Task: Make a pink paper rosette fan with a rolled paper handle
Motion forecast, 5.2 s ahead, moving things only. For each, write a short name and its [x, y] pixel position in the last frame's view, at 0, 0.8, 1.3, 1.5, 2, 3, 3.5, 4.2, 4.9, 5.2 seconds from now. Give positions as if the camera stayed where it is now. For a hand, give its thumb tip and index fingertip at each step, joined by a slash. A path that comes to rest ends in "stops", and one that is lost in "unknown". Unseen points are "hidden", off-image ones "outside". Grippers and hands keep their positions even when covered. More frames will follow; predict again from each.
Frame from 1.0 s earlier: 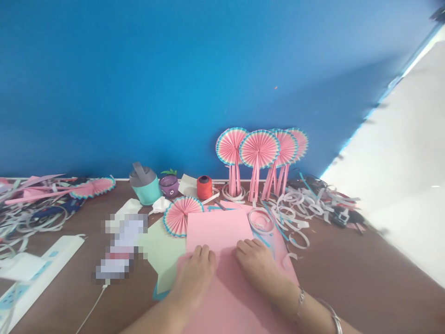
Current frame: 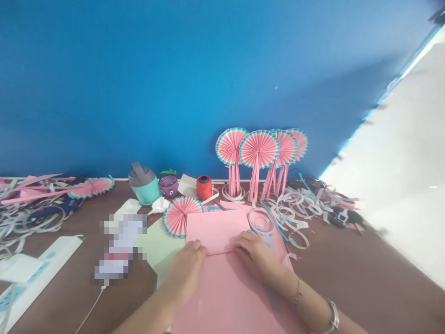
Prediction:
left hand: [197, 256]/[205, 263] [200, 250]/[205, 257] [203, 267]/[217, 251] [200, 268]/[213, 251] [190, 268]/[199, 260] [195, 259]/[205, 261] [195, 251]/[205, 256] [201, 249]/[209, 250] [188, 261]/[197, 252] [181, 250]/[191, 245]
right hand: [238, 247]/[233, 253] [242, 244]/[235, 244] [236, 255]/[228, 252] [241, 257]/[230, 254] [254, 257]/[245, 258] [250, 247]/[247, 256] [242, 243]/[239, 248] [243, 242]/[240, 248] [258, 251]/[249, 255] [253, 242]/[249, 248]

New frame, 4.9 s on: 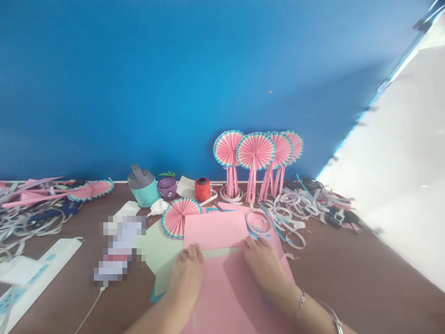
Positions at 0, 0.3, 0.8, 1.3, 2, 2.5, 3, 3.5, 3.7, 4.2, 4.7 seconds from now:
pink paper sheet: [216, 231] [216, 228] [191, 231] [182, 215] [185, 207] [186, 197] [186, 201] [194, 205] stops
black-handled scissors: hidden hidden [231, 219] [231, 219] [236, 217] [249, 231] [243, 245] [236, 249] stops
left hand: [187, 262]/[195, 253] [180, 251]/[190, 246] [215, 242]/[220, 259] [202, 230]/[205, 238] [196, 224]/[194, 226] [195, 211]/[194, 213] [194, 215]/[195, 215] [199, 219]/[200, 219] stops
right hand: [256, 252]/[247, 256] [251, 243]/[247, 249] [237, 250]/[225, 253] [247, 225]/[242, 229] [242, 223]/[238, 215] [254, 238]/[243, 233] [246, 258]/[241, 251] [238, 261]/[235, 255] stops

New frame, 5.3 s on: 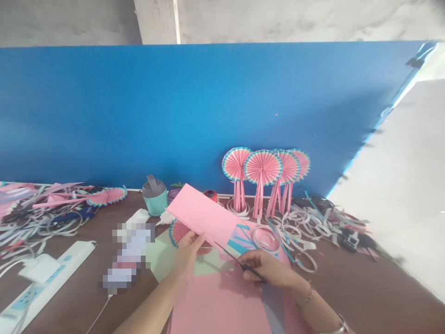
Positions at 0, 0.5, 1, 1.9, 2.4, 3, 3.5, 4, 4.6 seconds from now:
pink paper sheet: [202, 218] [202, 218] [202, 220] [209, 221] [210, 222] [212, 225] stops
left hand: [208, 232]/[208, 234] [208, 233]/[208, 236] [208, 232]/[209, 236] [213, 236]/[213, 239] [214, 237]/[214, 240] [209, 232]/[211, 237] [210, 235]/[210, 241] [214, 237]/[213, 243] [215, 238]/[215, 244]

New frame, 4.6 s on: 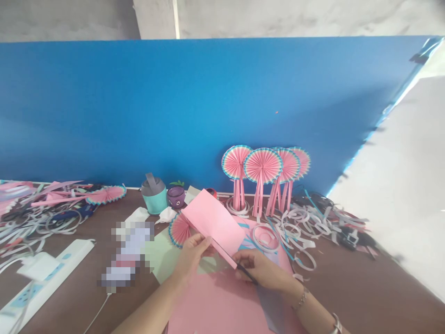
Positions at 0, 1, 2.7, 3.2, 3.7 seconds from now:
pink paper sheet: [214, 225] [216, 227] [219, 230] stops

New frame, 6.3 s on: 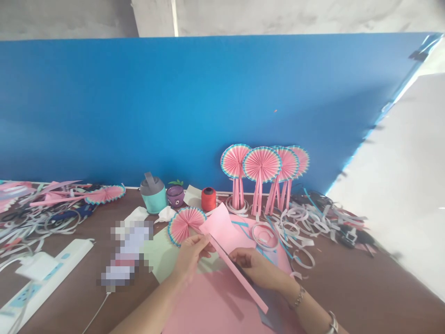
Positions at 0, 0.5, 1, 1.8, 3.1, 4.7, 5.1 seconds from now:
pink paper sheet: [226, 235] [229, 237] [231, 238] [238, 287] stops
black-handled scissors: [234, 263] [234, 263] [232, 261] [233, 258] [244, 252] [243, 263] [243, 263]
thin white tape roll: [264, 236] [264, 236] [264, 236] [264, 236] [264, 236] [288, 215] [299, 223]
narrow folded pink paper strip: hidden hidden hidden [233, 287] [218, 284] hidden [208, 279]
left hand: [213, 235]/[212, 245] [212, 234]/[211, 243] [214, 236]/[212, 248] [213, 235]/[208, 243] [219, 249]/[215, 257] unknown
right hand: [232, 274]/[229, 270] [232, 273]/[228, 269] [231, 272]/[228, 268] [236, 264]/[232, 259] [252, 261]/[239, 249] [287, 226]/[285, 225] [290, 223]/[284, 222]

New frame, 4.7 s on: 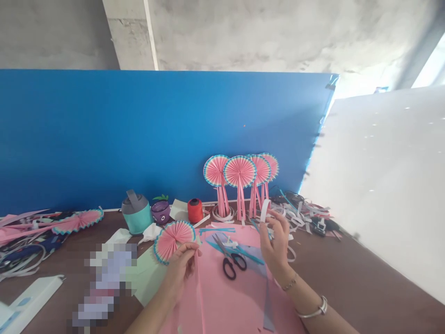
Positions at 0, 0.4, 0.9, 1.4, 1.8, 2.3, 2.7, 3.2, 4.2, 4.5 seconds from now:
thin white tape roll: [265, 212] [275, 218] [231, 234] [214, 249] [214, 248] [205, 237] [211, 243] [221, 254] [212, 244] [218, 248]
narrow folded pink paper strip: hidden [200, 292] [190, 297] [188, 301] [182, 300] [177, 296] [185, 298] [196, 298] [196, 301] [196, 303]
right hand: [265, 223]/[264, 222] [268, 220]/[264, 220] [234, 250]/[225, 253] [226, 262]/[214, 259] [225, 254]/[221, 234] [264, 223]/[268, 212] [243, 233]/[240, 225] [226, 245]/[223, 252] [230, 248]/[227, 236] [218, 267]/[214, 262]

